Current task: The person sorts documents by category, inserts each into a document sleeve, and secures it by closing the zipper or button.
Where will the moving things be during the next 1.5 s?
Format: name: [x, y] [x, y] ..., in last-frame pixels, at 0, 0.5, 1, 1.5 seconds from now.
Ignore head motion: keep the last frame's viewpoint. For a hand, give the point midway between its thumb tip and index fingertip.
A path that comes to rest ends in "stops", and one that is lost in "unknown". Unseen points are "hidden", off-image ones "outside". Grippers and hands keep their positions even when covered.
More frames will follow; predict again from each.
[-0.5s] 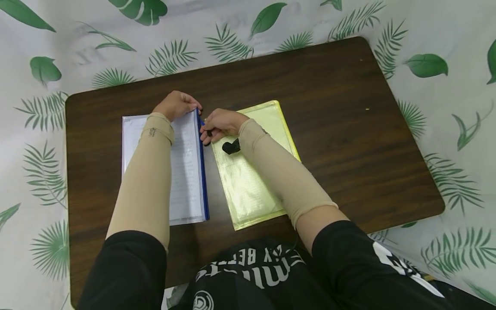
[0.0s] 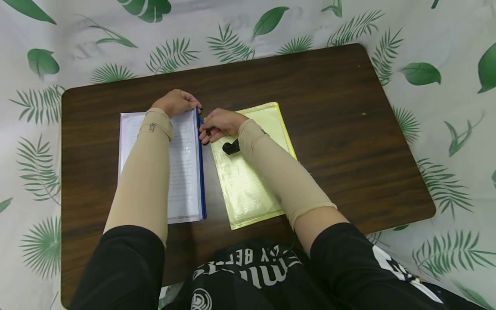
right hand: [203, 129] [205, 140] stops

